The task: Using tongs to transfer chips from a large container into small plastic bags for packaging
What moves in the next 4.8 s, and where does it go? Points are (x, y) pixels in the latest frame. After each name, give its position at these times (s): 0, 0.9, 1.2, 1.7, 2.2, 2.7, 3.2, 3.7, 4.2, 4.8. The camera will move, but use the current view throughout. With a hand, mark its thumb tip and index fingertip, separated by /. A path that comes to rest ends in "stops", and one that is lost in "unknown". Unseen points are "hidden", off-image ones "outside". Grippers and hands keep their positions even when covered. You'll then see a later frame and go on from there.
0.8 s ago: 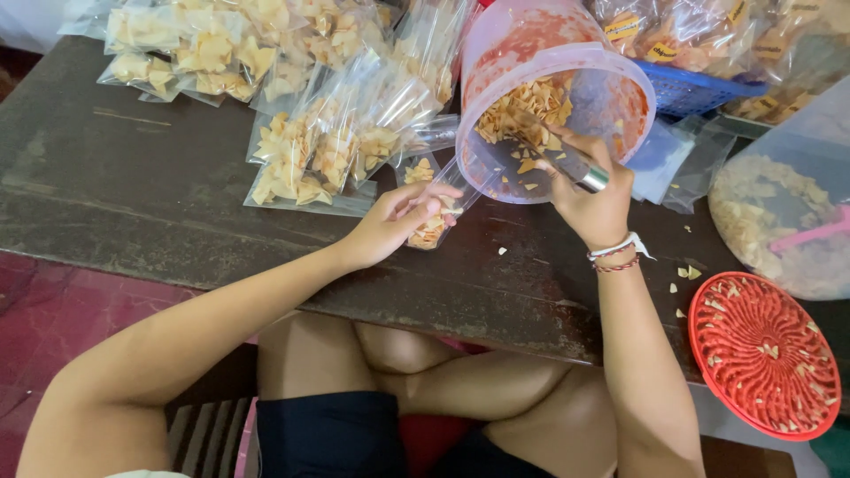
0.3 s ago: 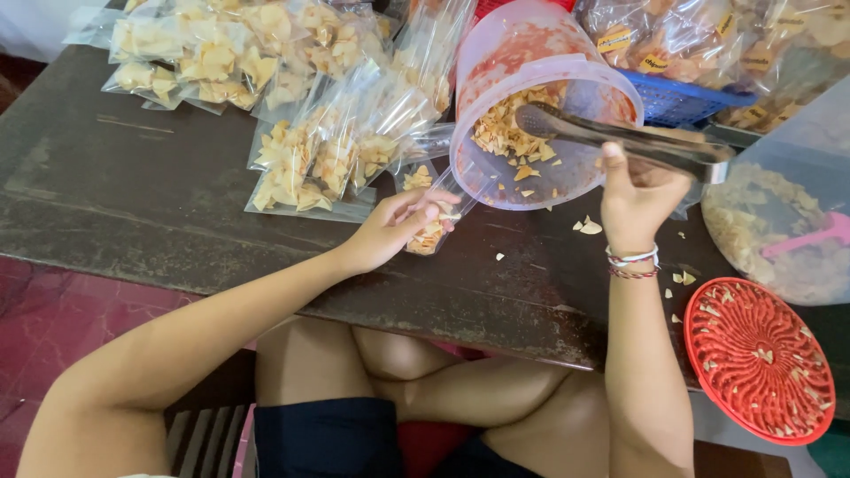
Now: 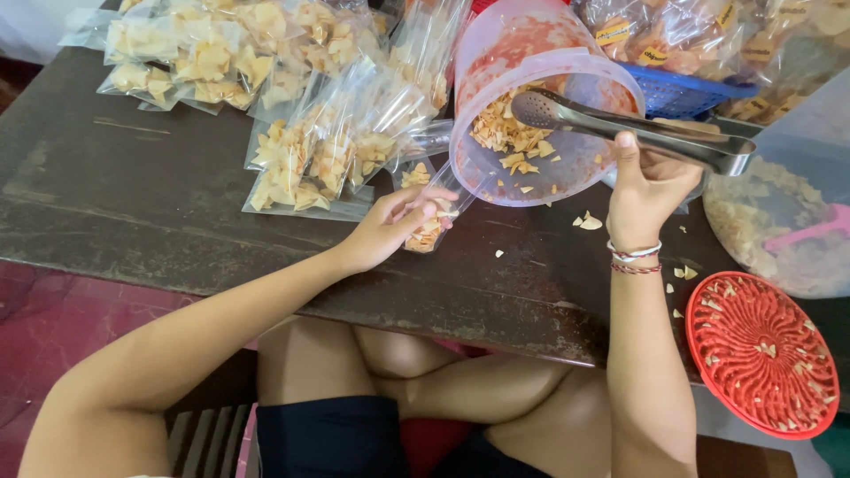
metal tongs: (632, 131) (646, 130) (644, 132) (658, 133) (656, 128) (636, 134) (638, 143) (632, 163) (670, 139) (569, 159)
small clear plastic bag of chips: (430, 223) (430, 224) (431, 224) (425, 214) (427, 222) (430, 228) (432, 228) (439, 223) (438, 217) (425, 191)
left hand: (436, 208)/(456, 200) (437, 209)/(457, 201) (438, 211)/(457, 201) (424, 194)/(452, 188) (434, 210)/(455, 201) (438, 214)/(460, 206) (442, 219)/(460, 206) (444, 223)/(456, 210) (435, 207)/(452, 207) (435, 189)/(439, 174)
right hand: (627, 130)/(666, 124) (658, 129)/(719, 121) (644, 132)/(692, 130) (663, 129)/(721, 128) (689, 126)/(700, 131) (677, 130)/(681, 139) (673, 139)/(686, 140) (644, 164)/(666, 147) (708, 143)/(737, 131) (532, 167)/(559, 147)

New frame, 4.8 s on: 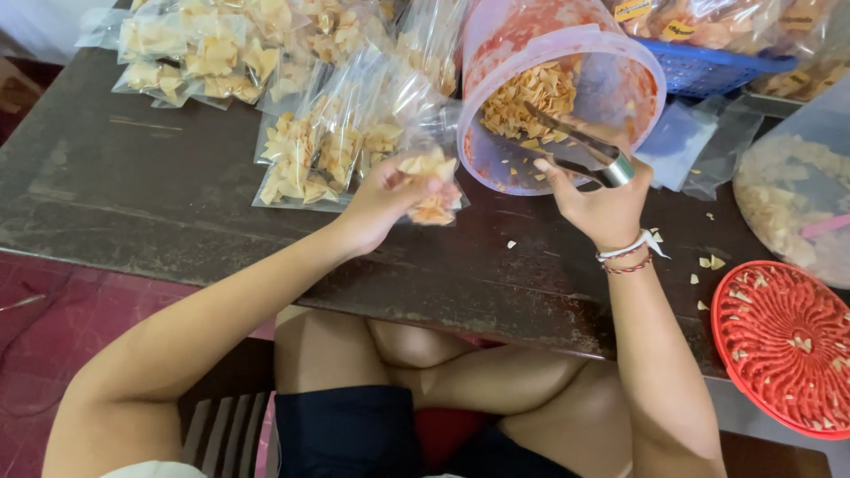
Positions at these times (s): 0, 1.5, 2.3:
metal tongs: (582, 146) (590, 150) (516, 181)
small clear plastic bag of chips: (430, 183) (349, 123) (349, 123)
left hand: (439, 180)/(444, 165) (316, 147)/(317, 79) (437, 185)/(452, 148)
right hand: (542, 155)/(570, 133) (547, 163)/(589, 125) (526, 178)/(501, 166)

